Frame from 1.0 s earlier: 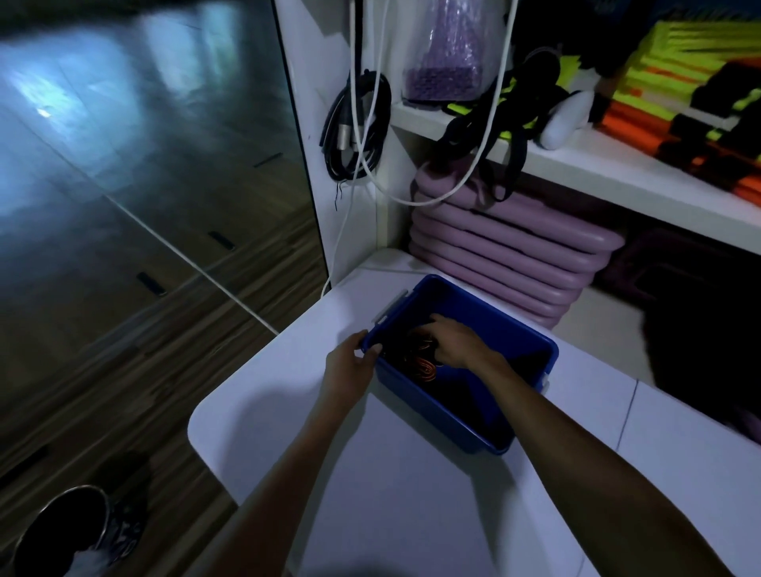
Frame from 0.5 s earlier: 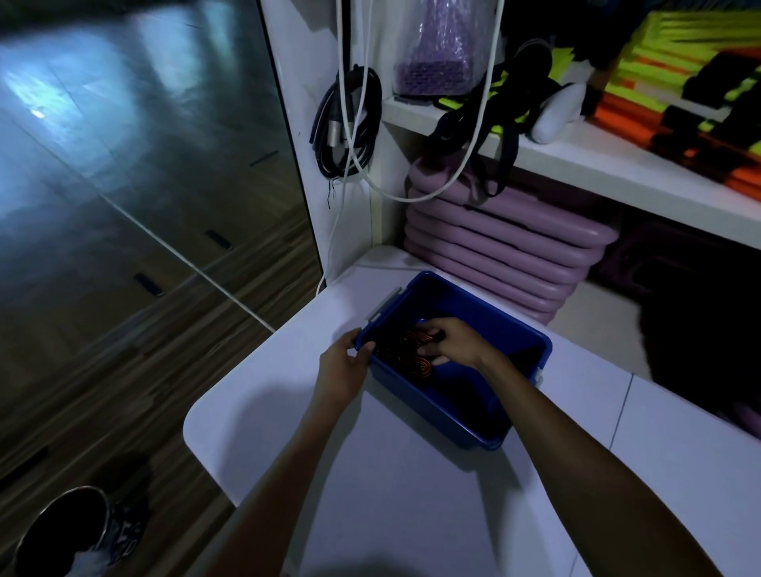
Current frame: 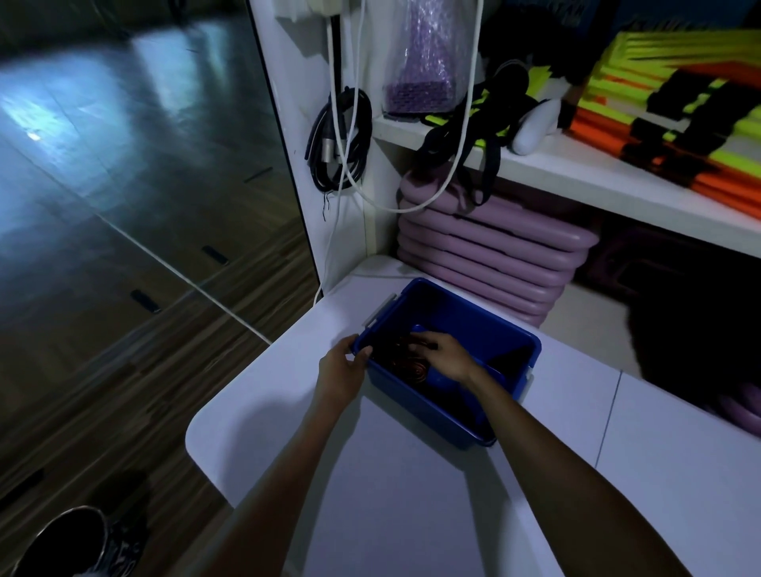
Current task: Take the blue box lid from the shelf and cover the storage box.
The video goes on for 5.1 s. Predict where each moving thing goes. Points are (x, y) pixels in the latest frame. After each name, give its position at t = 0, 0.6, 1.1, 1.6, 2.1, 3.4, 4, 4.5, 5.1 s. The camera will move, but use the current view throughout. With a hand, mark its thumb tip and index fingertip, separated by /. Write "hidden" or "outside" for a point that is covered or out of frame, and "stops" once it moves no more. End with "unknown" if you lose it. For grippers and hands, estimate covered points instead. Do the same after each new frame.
blue storage box: (446, 364) (458, 381) hidden hidden hidden (440, 393) (438, 395) (464, 452) outside
blue box lid with handle: hidden hidden hidden hidden hidden (444, 360) (446, 362) (475, 423) (649, 544)
rolled black and orange straps: (407, 357) (442, 372) hidden hidden hidden hidden hidden hidden hidden
left hand: (367, 346)/(364, 338) (461, 290)/(462, 290) unknown
right hand: (411, 347)/(409, 335) (520, 307)/(515, 293) unknown

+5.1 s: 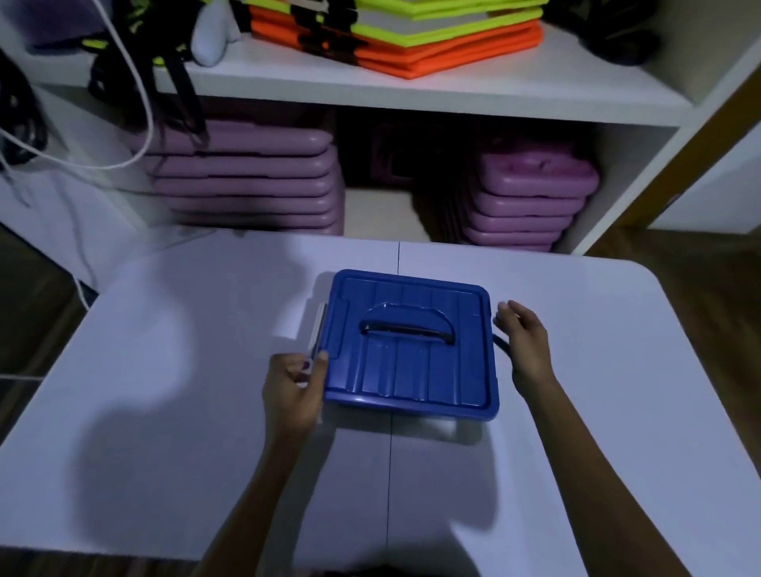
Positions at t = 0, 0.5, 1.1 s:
left hand: (323, 351)/(315, 364) (327, 352)/(318, 329) (344, 369)/(334, 338)
right hand: (500, 310)/(499, 311) (484, 365)/(495, 341) (469, 366)/(475, 348)

